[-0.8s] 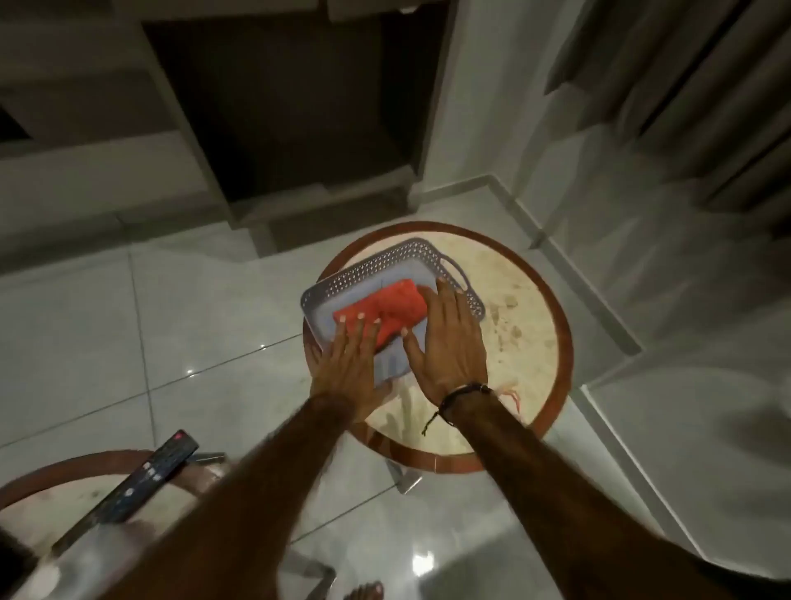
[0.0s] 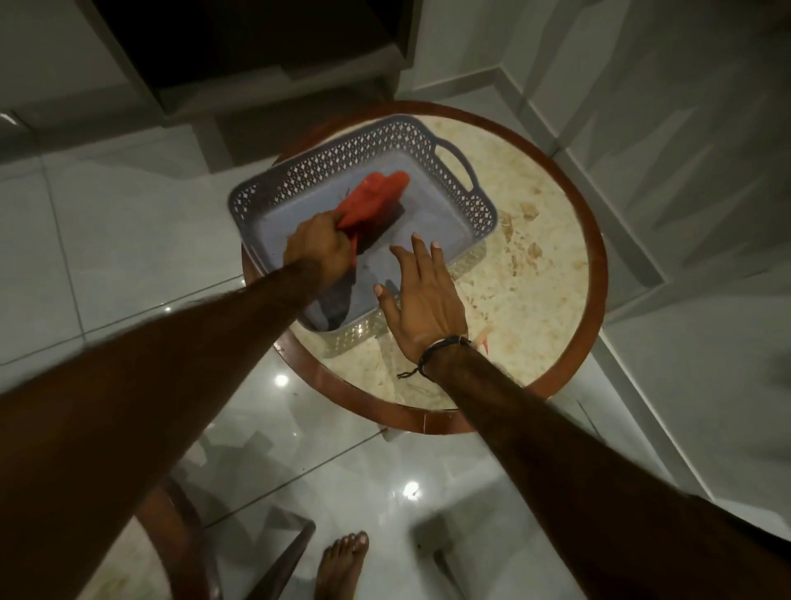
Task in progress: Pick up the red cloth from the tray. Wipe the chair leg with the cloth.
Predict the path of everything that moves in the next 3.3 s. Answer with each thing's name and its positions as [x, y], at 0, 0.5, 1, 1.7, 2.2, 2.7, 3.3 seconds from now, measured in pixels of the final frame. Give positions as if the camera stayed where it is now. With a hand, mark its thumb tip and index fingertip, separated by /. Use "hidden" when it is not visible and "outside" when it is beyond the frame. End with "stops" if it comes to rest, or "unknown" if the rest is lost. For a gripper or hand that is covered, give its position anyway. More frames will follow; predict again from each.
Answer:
red cloth: [370, 205] [479, 395] outside outside outside outside outside
left hand: [341, 230]/[346, 220] [417, 415]/[434, 369] outside outside outside outside [429, 597]/[426, 586]
right hand: [381, 283]/[398, 247] [520, 491]/[548, 428] outside outside outside outside outside

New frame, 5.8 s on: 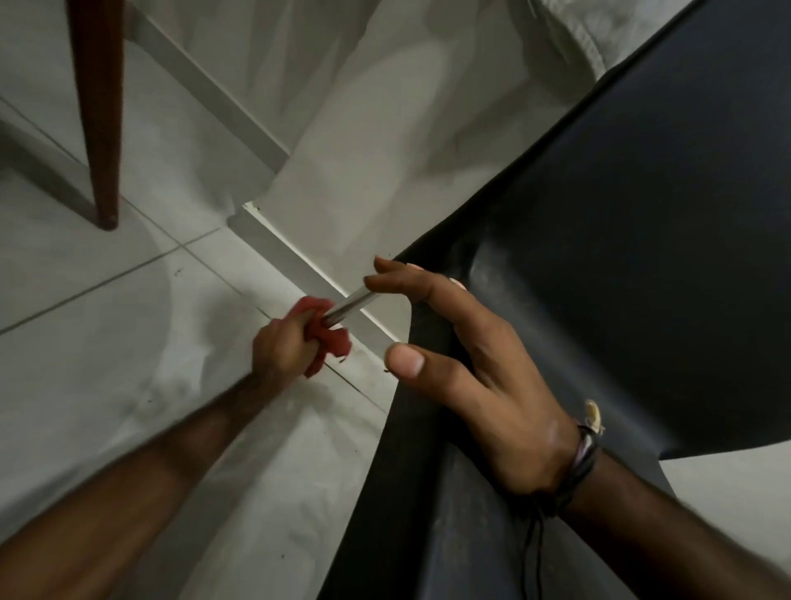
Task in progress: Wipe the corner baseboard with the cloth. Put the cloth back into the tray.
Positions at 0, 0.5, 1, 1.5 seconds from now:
red cloth: [320, 332] [298, 349] [284, 338] [334, 130]
left hand: [335, 335]/[330, 304] [310, 331]/[318, 333] [268, 351]/[276, 338] [143, 187]/[260, 196]
right hand: [394, 360]/[364, 282] [392, 356]/[366, 279] [394, 356]/[373, 273] [563, 59]/[411, 114]

